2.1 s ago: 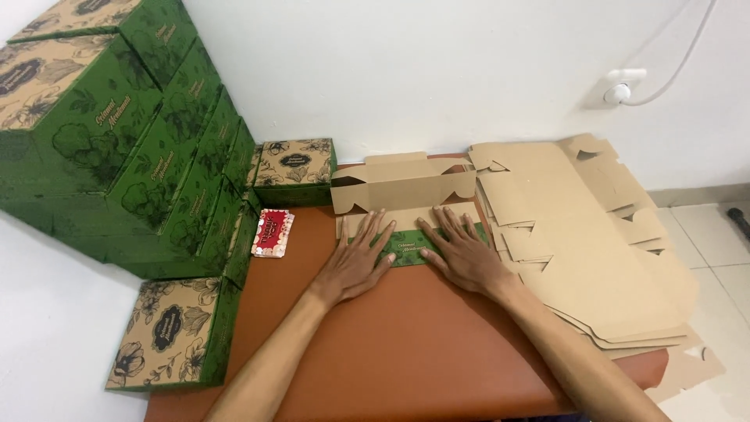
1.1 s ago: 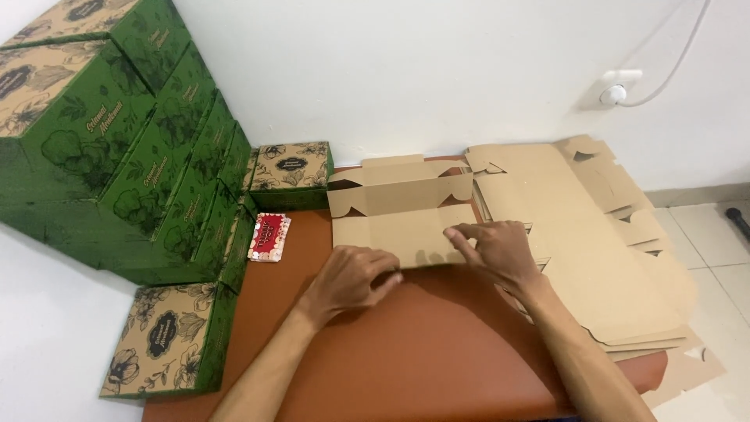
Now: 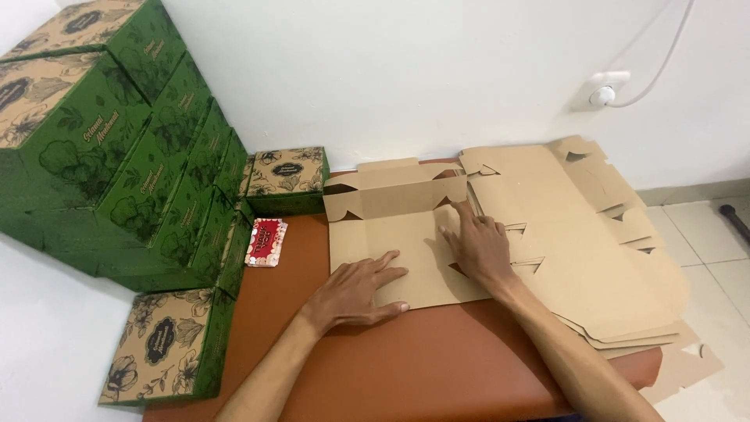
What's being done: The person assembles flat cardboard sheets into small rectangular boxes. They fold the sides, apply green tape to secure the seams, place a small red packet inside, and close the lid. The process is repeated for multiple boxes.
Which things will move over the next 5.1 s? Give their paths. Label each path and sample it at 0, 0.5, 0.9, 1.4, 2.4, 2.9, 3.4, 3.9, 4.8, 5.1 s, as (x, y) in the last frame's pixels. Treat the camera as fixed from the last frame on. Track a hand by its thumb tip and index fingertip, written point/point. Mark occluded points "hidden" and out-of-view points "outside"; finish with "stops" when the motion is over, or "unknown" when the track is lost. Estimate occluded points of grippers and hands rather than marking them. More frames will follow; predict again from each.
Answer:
green and brown folding cardboard box: (398, 234) (398, 235) (397, 236) (397, 235) (398, 234) (399, 235) (396, 245) (417, 223) (415, 229) (426, 230)
left hand: (404, 307)/(406, 273) (392, 275)/(399, 267) (348, 241)/(352, 220) (342, 236)/(342, 209) (398, 271)/(393, 238) (360, 264)/(357, 237) (343, 262)/(344, 245) (353, 238)/(342, 202) (372, 288)/(380, 251) (376, 279)/(386, 250)
right hand: (443, 228)/(454, 206) (425, 245)/(410, 236) (416, 249)/(409, 239) (416, 247)/(406, 237) (418, 247)/(407, 238) (443, 224)/(435, 211) (462, 198)/(464, 183) (503, 195)/(503, 179) (433, 261)/(438, 259) (432, 251)/(435, 250)

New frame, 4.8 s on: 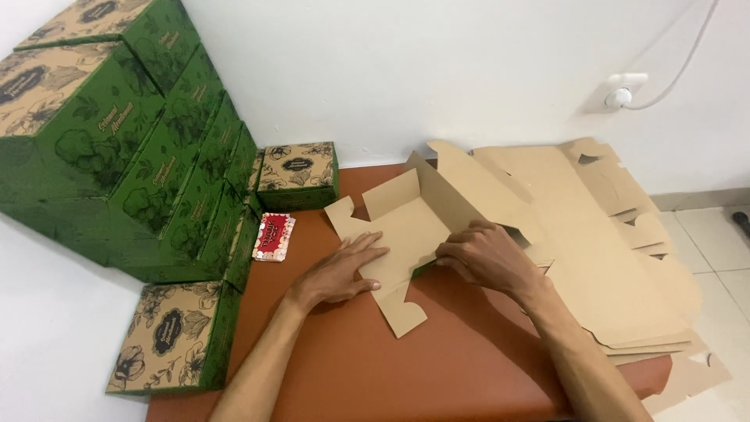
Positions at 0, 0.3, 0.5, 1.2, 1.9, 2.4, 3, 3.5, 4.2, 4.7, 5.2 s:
green and brown folding cardboard box: (424, 229) (434, 230) (440, 227) (443, 219) (439, 219) (440, 218) (440, 218) (440, 218) (441, 219) (436, 217) (431, 214)
left hand: (379, 286)/(388, 249) (383, 277)/(394, 249) (364, 279)/(393, 265) (393, 253)/(401, 240) (400, 246)/(406, 233) (401, 249)/(399, 243) (403, 249)/(399, 243) (411, 250)/(407, 240) (413, 252)/(411, 240) (400, 243)/(395, 236) (399, 246)/(397, 235)
right hand: (441, 261)/(447, 260) (440, 251)/(443, 250) (439, 245)/(438, 241) (429, 241)/(423, 239) (424, 244)/(419, 237) (424, 245)/(420, 244) (422, 243)/(421, 245) (421, 248)/(414, 234) (457, 223)/(437, 216) (506, 286)/(452, 231) (450, 242)/(444, 236)

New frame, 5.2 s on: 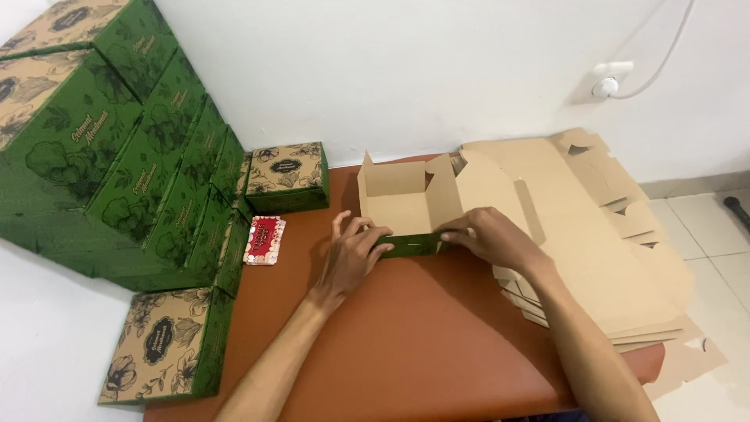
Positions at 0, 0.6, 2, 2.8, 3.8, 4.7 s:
green and brown folding cardboard box: (422, 211) (417, 209) (412, 221) (402, 238) (401, 231) (402, 225)
left hand: (391, 244)/(389, 234) (393, 245)/(389, 236) (408, 260)/(404, 246) (381, 289)/(387, 278) (394, 278)/(399, 241) (385, 285)/(399, 276)
right hand: (441, 239)/(436, 233) (419, 239)/(418, 232) (425, 248)/(440, 260) (456, 208)/(445, 196) (440, 269)/(452, 267) (438, 252)/(440, 243)

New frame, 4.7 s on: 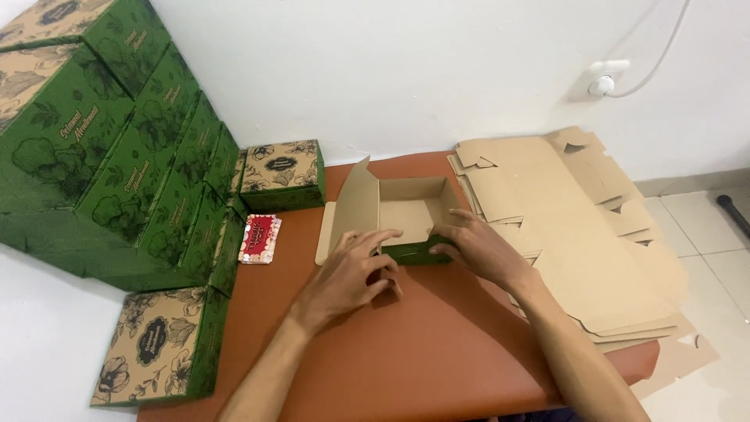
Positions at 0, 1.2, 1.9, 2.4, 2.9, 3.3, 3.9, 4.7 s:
small red card with patterned border: (259, 238) (259, 238) (259, 238) (259, 238) (259, 238) (259, 238) (259, 238) (263, 220)
left hand: (381, 283)/(395, 274) (386, 251)/(384, 253) (381, 253)/(381, 254) (388, 252)/(389, 246) (396, 258)/(387, 253) (392, 259)/(386, 256) (369, 245)/(382, 244) (274, 247)/(277, 244)
right hand: (435, 250)/(436, 241) (426, 249)/(433, 244) (421, 262)/(429, 247) (421, 267)/(426, 249) (416, 267)/(419, 250) (412, 270)/(413, 253) (453, 211)/(451, 202) (442, 204)/(442, 203)

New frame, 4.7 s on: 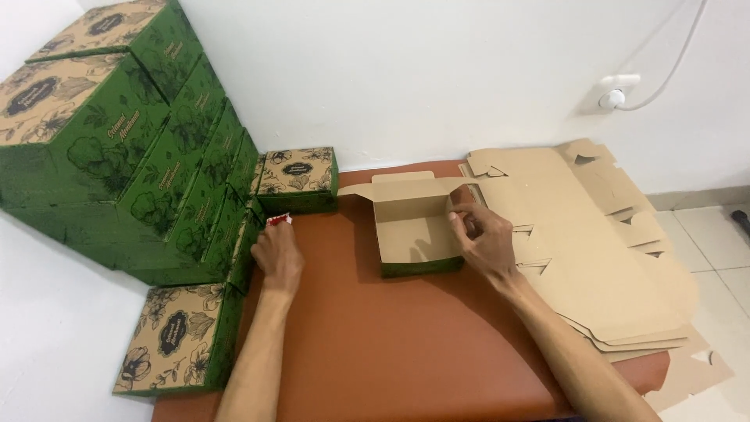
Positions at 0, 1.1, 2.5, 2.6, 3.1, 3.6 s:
small red card with patterned border: (278, 223) (415, 217) (404, 242) stops
left hand: (287, 250)/(290, 247) (401, 239)/(401, 214) (372, 221)/(346, 188) (360, 215)/(367, 205) (364, 227)/(359, 194) (375, 239)/(377, 191)
right hand: (452, 212)/(452, 211) (441, 224)/(442, 205) (466, 199)/(486, 166) (471, 201)/(465, 198) (463, 211)/(464, 191) (461, 225)/(454, 188)

